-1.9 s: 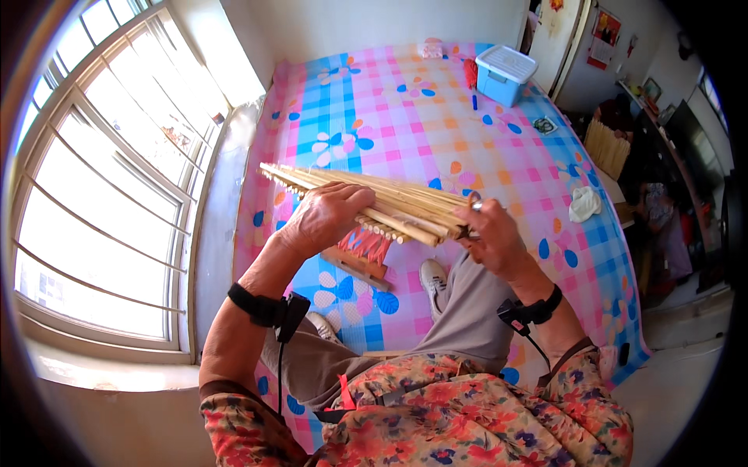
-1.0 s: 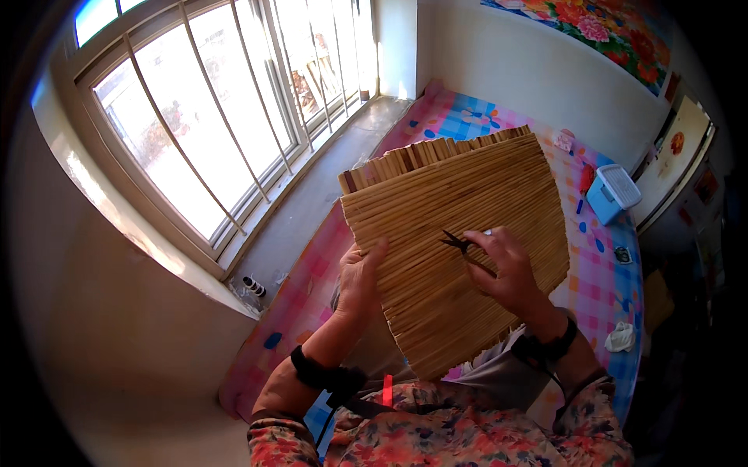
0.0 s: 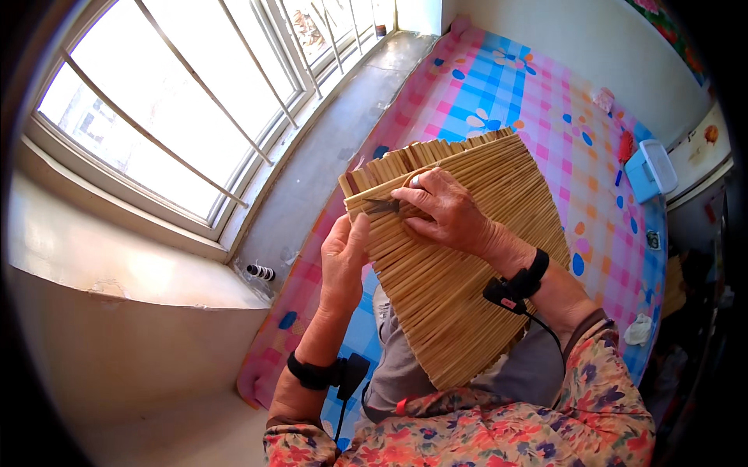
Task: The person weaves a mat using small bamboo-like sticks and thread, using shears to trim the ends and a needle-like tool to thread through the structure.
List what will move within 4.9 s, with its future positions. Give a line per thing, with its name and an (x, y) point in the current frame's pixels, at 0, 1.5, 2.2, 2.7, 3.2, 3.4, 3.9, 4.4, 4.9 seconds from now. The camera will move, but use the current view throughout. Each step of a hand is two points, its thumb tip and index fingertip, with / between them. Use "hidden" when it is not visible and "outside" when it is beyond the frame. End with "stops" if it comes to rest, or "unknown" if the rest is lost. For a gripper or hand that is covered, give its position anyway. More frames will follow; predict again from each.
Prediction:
woven stick mat: (458, 251) (463, 247) (458, 249) (472, 245) (474, 232) (476, 237) (478, 240) (476, 202) (475, 254)
scissors with orange handles: (400, 207) (396, 212) (464, 139) (476, 233) (485, 274) (487, 285) (508, 308) (536, 299) (497, 305)
left hand: (363, 222)/(374, 210) (376, 220)/(380, 204) (373, 210)/(375, 198) (365, 222)/(377, 194) (319, 183)/(345, 187) (346, 163)/(371, 169) (356, 167)/(372, 174) (332, 221)/(347, 208) (404, 330)/(402, 309)
right hand: (411, 218)/(398, 191) (408, 228)/(393, 197) (450, 179)/(436, 135) (464, 246)/(461, 220) (478, 287)/(478, 262) (482, 297)/(482, 272) (501, 317)/(502, 295) (525, 303)/(533, 277) (493, 320)/(495, 296)

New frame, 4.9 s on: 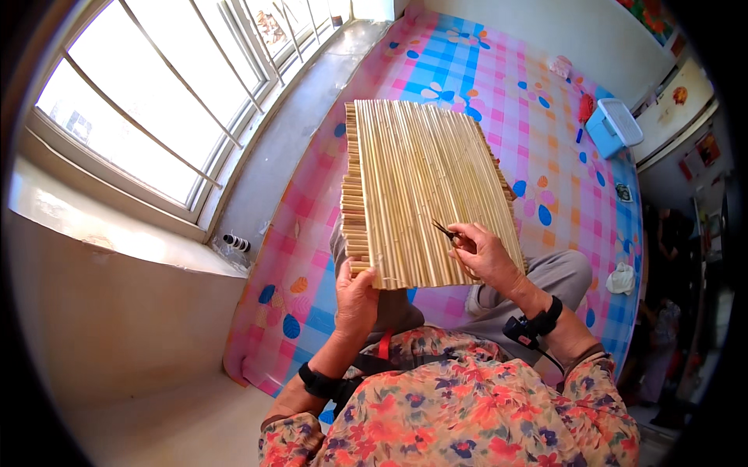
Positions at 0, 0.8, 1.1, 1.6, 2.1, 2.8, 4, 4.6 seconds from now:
woven stick mat: (423, 189) (433, 191) (438, 189) (449, 190) (503, 173) (474, 133) (446, 180) (446, 177)
scissors with orange handles: (453, 237) (441, 256) (447, 270) (474, 281) (589, 214) (492, 166) (416, 158) (416, 157)
left hand: (366, 266)/(363, 248) (361, 205)/(364, 208) (373, 203)/(379, 207) (360, 207)/(372, 160) (428, 169)/(448, 144) (387, 123)/(395, 119) (382, 154)/(394, 165) (383, 153)/(392, 160)
right hand: (452, 252)/(450, 229) (442, 275)/(441, 243) (443, 288)/(447, 250) (475, 280)/(470, 265) (567, 223)/(581, 199) (490, 187)/(493, 151) (422, 167)/(417, 149) (422, 166)/(418, 150)

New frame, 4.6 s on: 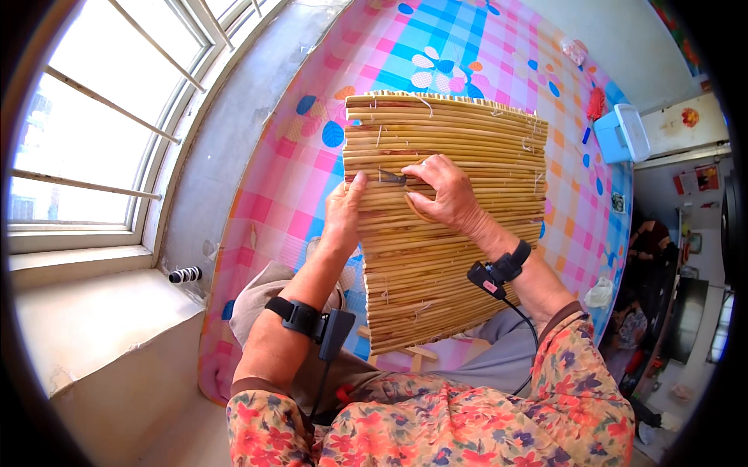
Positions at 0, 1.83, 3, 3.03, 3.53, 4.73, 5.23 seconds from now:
woven stick mat: (444, 212) (572, 372) (474, 350) (474, 350) (471, 349) (468, 355) (462, 347)
scissors with orange handles: (406, 181) hidden (488, 390) (485, 392) (468, 400) (461, 401) (509, 374)
left hand: (359, 172)/(371, 176) (499, 427)/(536, 436) (420, 408)/(432, 403) (419, 406)/(432, 402) (415, 404)/(430, 398) (419, 407)/(431, 399) (270, 323)/(271, 323)
right hand: (412, 195)/(411, 172) (606, 373)/(599, 354) (491, 397)/(498, 384) (488, 399)/(495, 386) (475, 407)/(478, 395) (469, 408)/(474, 399) (508, 380)/(511, 368)

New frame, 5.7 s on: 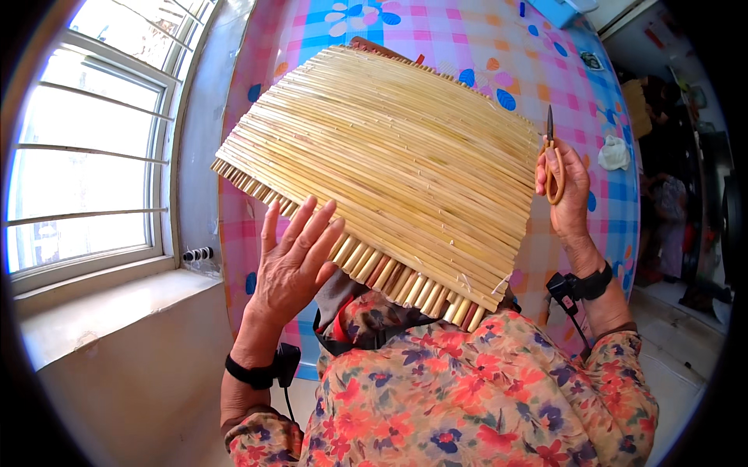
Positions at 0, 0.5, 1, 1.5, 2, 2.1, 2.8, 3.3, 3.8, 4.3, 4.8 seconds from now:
woven stick mat: (388, 175) (408, 156) outside (334, 48) (375, 118) (379, 112) (383, 114) (383, 112) (382, 113) (377, 112) (376, 109)
scissors with orange handles: (552, 161) (560, 188) (575, 156) (537, 160) (441, 146) (419, 144) (341, 137) (341, 136) (338, 142) (333, 122) (322, 131)
left hand: (325, 257)/(337, 216) (356, 221)/(378, 196) (207, 47)/(192, 27) (256, 115)/(249, 105) (324, 150)/(323, 145) (333, 151)/(335, 147) (306, 156)/(321, 148) (308, 158)/(322, 153) (308, 161)/(323, 154) (299, 159)/(313, 151) (305, 160)/(313, 152)
right hand: (550, 149)/(543, 138) (559, 173)/(556, 172) (574, 149)/(572, 138) (530, 153)/(528, 132) (438, 158)/(435, 138) (418, 155)/(413, 134) (353, 142)/(336, 128) (352, 137)/(340, 129) (350, 146)/(331, 136) (343, 129)/(329, 115) (333, 132)/(320, 123)

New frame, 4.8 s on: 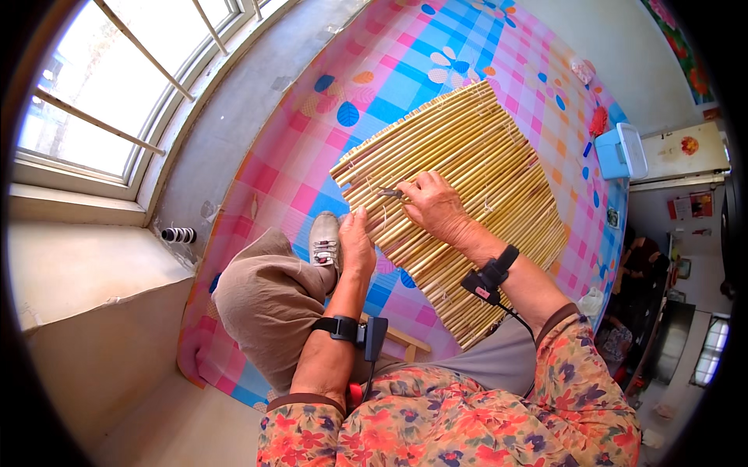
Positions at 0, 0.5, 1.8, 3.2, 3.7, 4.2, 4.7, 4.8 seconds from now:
woven stick mat: (456, 201) (452, 200) (511, 167) (496, 304) (496, 304) (499, 309) (503, 308) (504, 306)
scissors with orange handles: (400, 194) (394, 196) (564, 238) (489, 361) (474, 376) (462, 421) (484, 398) (479, 400)
left hand: (359, 206)/(367, 200) (354, 203)/(369, 199) (439, 212)/(441, 187) (432, 348)/(455, 342) (417, 335)/(440, 328) stops
right hand: (410, 202)/(403, 185) (404, 204)/(396, 186) (566, 230)/(571, 213) (490, 367)/(499, 357) (477, 384)/(483, 372) (467, 426)/(470, 414) (485, 406)/(489, 396) (481, 406)/(485, 396)

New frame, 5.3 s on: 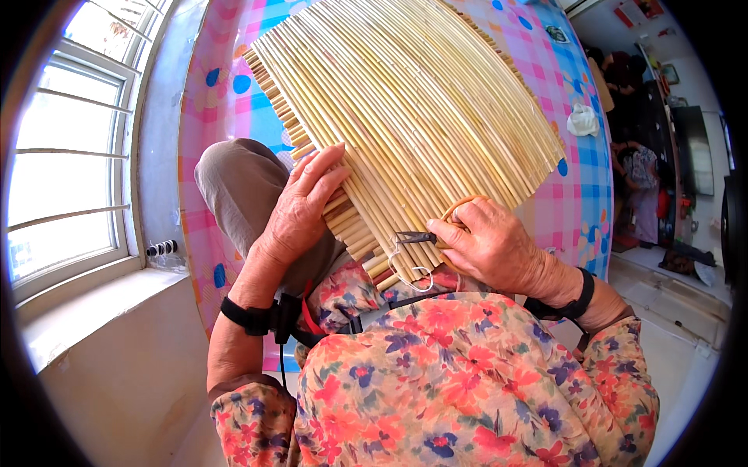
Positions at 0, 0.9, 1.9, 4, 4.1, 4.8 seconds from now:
woven stick mat: (402, 123) (399, 122) (398, 125) (414, 104) (409, 102) (390, 14)
scissors with orange handles: (435, 237) (433, 236) (442, 241) (527, 158) (515, 162) (532, 67)
left hand: (327, 196)/(346, 168) (327, 197)/(348, 166) (327, 199)/(353, 166) (328, 191)/(346, 143) (335, 195)/(348, 154) (346, 155)/(326, 100)
right hand: (451, 251)/(436, 226) (450, 250)/(435, 223) (460, 255)/(444, 227) (521, 156)/(517, 131) (504, 159)/(505, 129) (506, 68)/(513, 14)

